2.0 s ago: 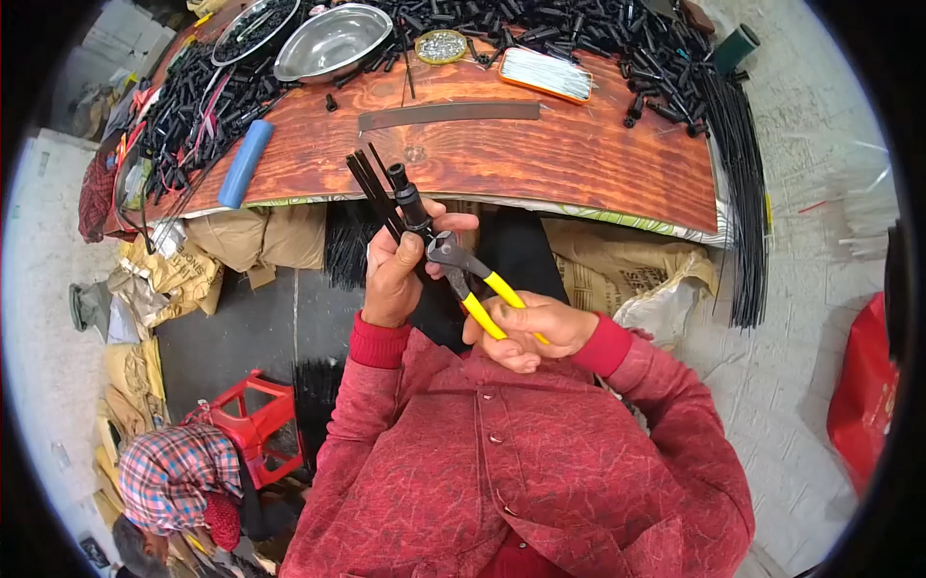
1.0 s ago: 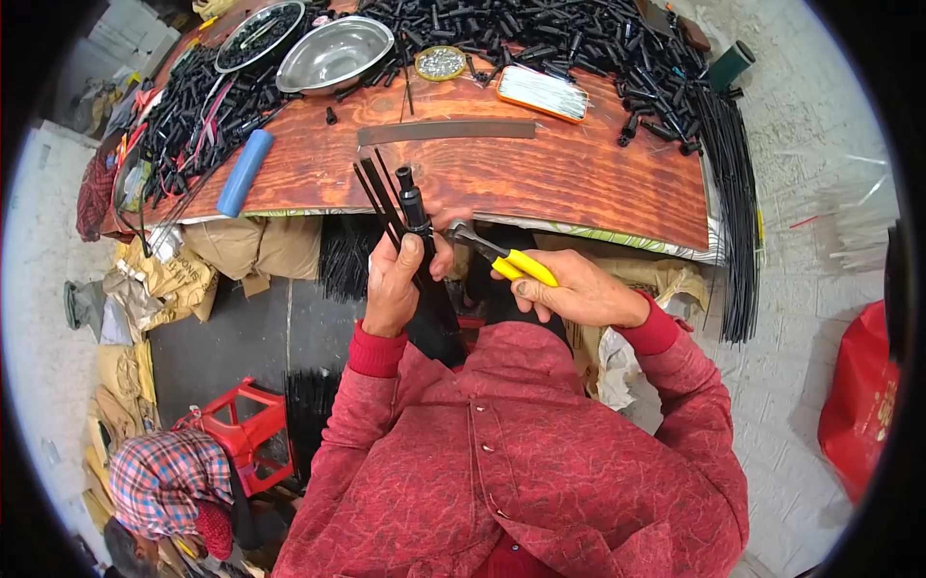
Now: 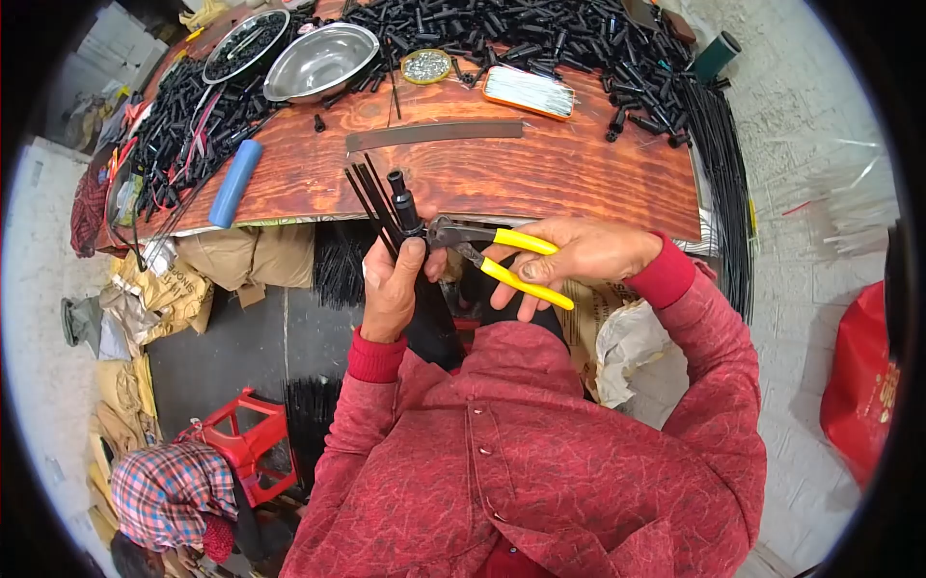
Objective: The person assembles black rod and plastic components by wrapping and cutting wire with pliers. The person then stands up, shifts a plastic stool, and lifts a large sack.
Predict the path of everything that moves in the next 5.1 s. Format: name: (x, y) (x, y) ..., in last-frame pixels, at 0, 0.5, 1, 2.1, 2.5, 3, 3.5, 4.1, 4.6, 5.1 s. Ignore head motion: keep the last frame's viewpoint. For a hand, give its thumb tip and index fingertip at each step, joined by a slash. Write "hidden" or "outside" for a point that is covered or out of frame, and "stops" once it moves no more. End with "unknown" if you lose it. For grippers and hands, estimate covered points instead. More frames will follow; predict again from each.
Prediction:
yellow-handled cutting pliers: (492, 253) (499, 242) (490, 251) (465, 96) (420, 60) (414, 59) (415, 58) (425, 46) (460, 192) (475, 213)
bundle of black rods wired to a plastic hub: (414, 260) (417, 257) (410, 257) (408, 253) (361, 242) (363, 235) (363, 238) (361, 225) (408, 271) (427, 289)
left hand: (418, 239)/(430, 214) (420, 232)/(432, 210) (409, 238)/(423, 213) (366, 215)/(389, 196) (334, 215)/(356, 196) (336, 207)/(359, 191) (343, 203)/(363, 191) (354, 206)/(374, 195) (406, 243)/(417, 210) (438, 263)/(443, 232)
right hand: (519, 270)/(492, 266) (523, 257)/(501, 259) (500, 262)/(492, 280) (467, 113)/(478, 107) (440, 64)/(446, 62) (430, 62)/(436, 59) (428, 62)/(436, 58) (426, 52)/(434, 48) (443, 229)/(449, 241) (458, 253)/(464, 268)

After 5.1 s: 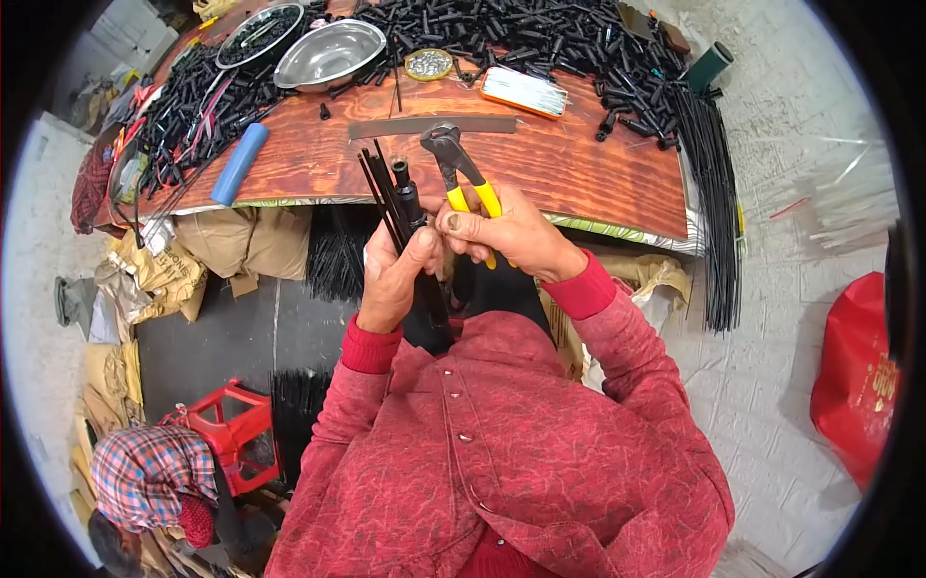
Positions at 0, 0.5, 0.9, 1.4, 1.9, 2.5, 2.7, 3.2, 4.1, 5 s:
yellow-handled cutting pliers: (464, 184) (448, 214) (440, 243) (442, 217) (446, 173) (448, 173) (446, 173) (437, 187) (474, 212) (470, 211)
bundle of black rods wired to a plastic hub: (417, 256) (407, 247) (404, 235) (403, 248) (405, 249) (408, 249) stops
left hand: (428, 229)/(435, 205) (425, 220)/(421, 197) (428, 221)/(419, 193) (424, 221)/(412, 193) (398, 214)/(416, 187) (404, 214)/(420, 187) (405, 213)/(420, 186) (404, 209)/(415, 184) (400, 214)/(414, 192) (406, 205)/(412, 196)
right hand: (447, 218)/(452, 235) (450, 225)/(452, 210) (458, 229)/(453, 213) (446, 225)/(448, 207) (429, 197)/(429, 212) (430, 199)/(433, 217) (429, 197)/(432, 217) (425, 195)/(427, 198) (483, 229)/(487, 236) (471, 220)/(485, 217)

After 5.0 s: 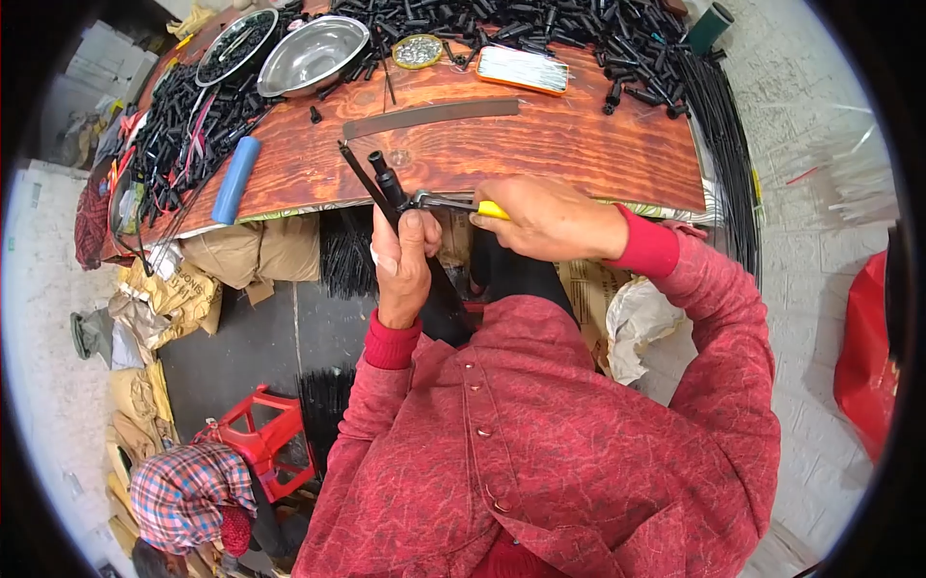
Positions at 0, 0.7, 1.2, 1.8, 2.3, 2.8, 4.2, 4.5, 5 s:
yellow-handled cutting pliers: (480, 208) (468, 208) (474, 201) (472, 218) (478, 218) (467, 223) (486, 236) (482, 238) (475, 239)
bundle of black rods wired to a plastic hub: (420, 249) (410, 256) (417, 258) (411, 257) (419, 257) (419, 259) (429, 273) (426, 275) (420, 273)
left hand: (411, 211)/(417, 199) (378, 212)/(396, 178) (392, 216)/(409, 224) (371, 212)/(416, 191) (378, 214)/(417, 187) (374, 217)/(419, 187) (385, 227)/(435, 211) (377, 225)/(431, 211) (374, 226)/(426, 211)
right hand: (483, 219)/(497, 213) (466, 230)/(475, 225) (480, 224)/(493, 207) (476, 237)/(489, 246) (481, 235)/(488, 246) (491, 227)/(495, 211) (490, 253)/(497, 264) (480, 252)/(489, 263) (463, 252)/(487, 267)

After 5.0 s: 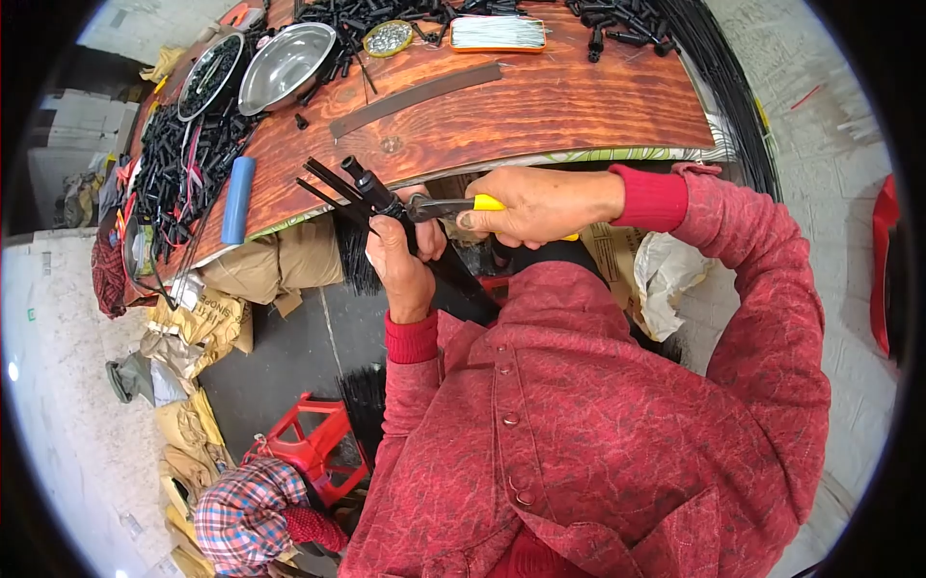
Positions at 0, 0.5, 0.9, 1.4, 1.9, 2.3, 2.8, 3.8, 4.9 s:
yellow-handled cutting pliers: (477, 210) (478, 203) (479, 200) (467, 202) (507, 144) (525, 101) (535, 99) stops
bundle of black rods wired to a plastic hub: (425, 254) (427, 253) (430, 250) (427, 250) (410, 224) (518, 209) (329, 295) (539, 215) (471, 178)
left hand: (368, 216)/(421, 190) (367, 217)/(420, 192) (375, 217)/(425, 191) (377, 214)/(410, 180) (366, 196)/(404, 207) (513, 175)/(540, 159) (148, 333)/(156, 274) (473, 267)/(486, 262) (430, 215)/(443, 220)
right hand: (464, 225)/(494, 236) (464, 219)/(497, 231) (466, 217)/(504, 229) (471, 218)/(488, 203) (494, 158)/(519, 162) (525, 117)/(539, 87) (513, 277)/(515, 275) (539, 219)/(552, 227) (466, 202)/(486, 210)

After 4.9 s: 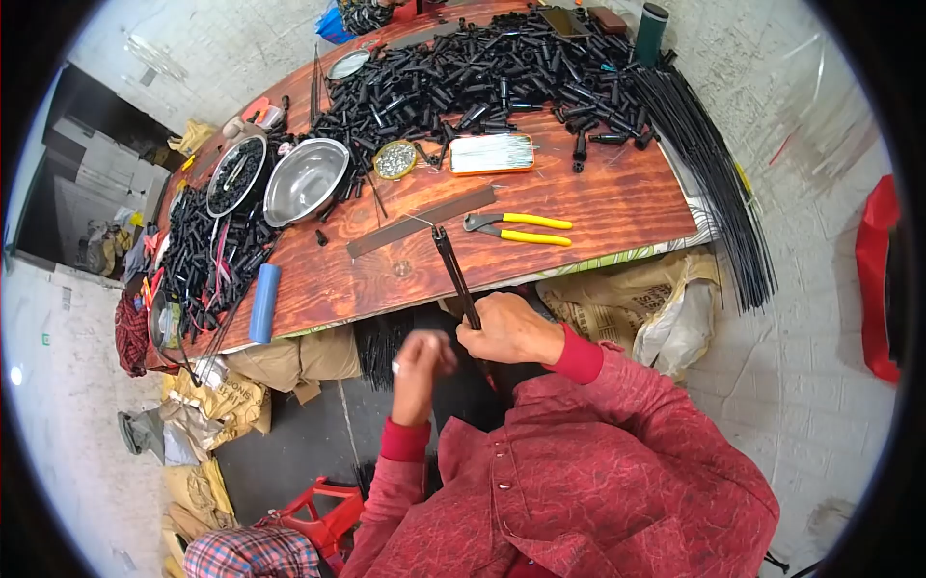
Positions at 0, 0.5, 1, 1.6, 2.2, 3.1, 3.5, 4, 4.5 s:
bundle of black rods wired to a plastic hub: (469, 306) (464, 341) (434, 331) (432, 348) (430, 351) (418, 351) (415, 353) stops
left hand: (435, 339)/(447, 341) (433, 290)/(397, 249) (408, 291)/(371, 239) (405, 300)/(361, 243) (417, 295)/(380, 249) (370, 288)/(378, 285) (378, 302)/(378, 287) (383, 307)/(370, 282) (366, 311)/(364, 295)
right hand: (464, 328)/(482, 333) (464, 361)/(489, 358) (432, 290)/(409, 264) (403, 266)/(375, 248) (407, 278)/(405, 276) (392, 268)/(389, 284) (389, 271)/(385, 288) (385, 279)/(388, 291) (379, 290)/(382, 298)

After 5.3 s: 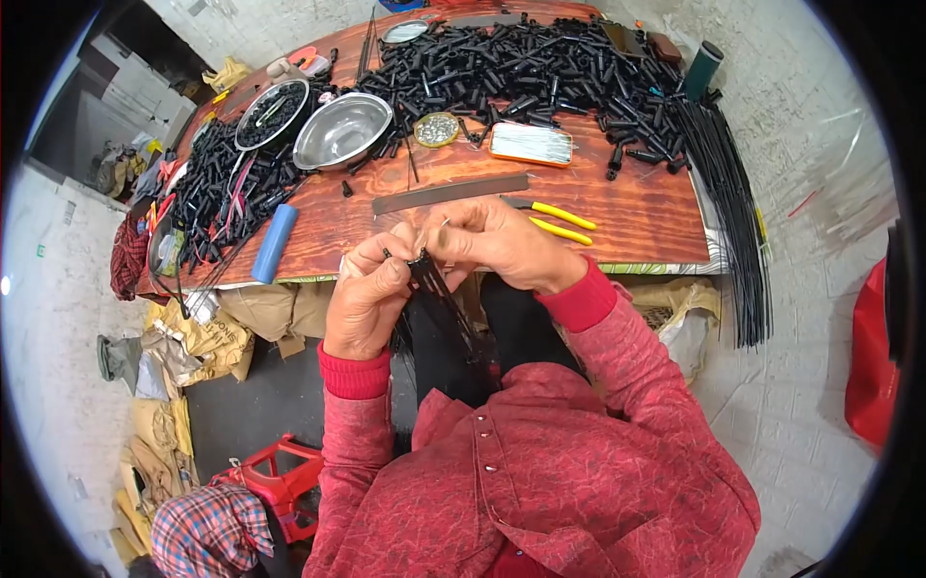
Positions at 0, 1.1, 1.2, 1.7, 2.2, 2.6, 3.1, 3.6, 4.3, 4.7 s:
left hand: (400, 261)/(406, 258) (410, 281)/(413, 279) (407, 278)/(410, 277) (402, 280)/(407, 279) (405, 283)/(407, 287) (394, 253)/(401, 249) (402, 250)/(409, 250) (400, 257)/(407, 253) (407, 254)/(413, 244) (395, 248)/(413, 250)
right hand: (430, 235)/(428, 257) (441, 272)/(429, 270) (440, 270)/(425, 268) (436, 272)/(426, 266) (437, 283)/(426, 271) (427, 258)/(418, 255) (431, 252)/(425, 260) (419, 273)/(428, 268) (419, 263)/(420, 273) (417, 262)/(420, 271)

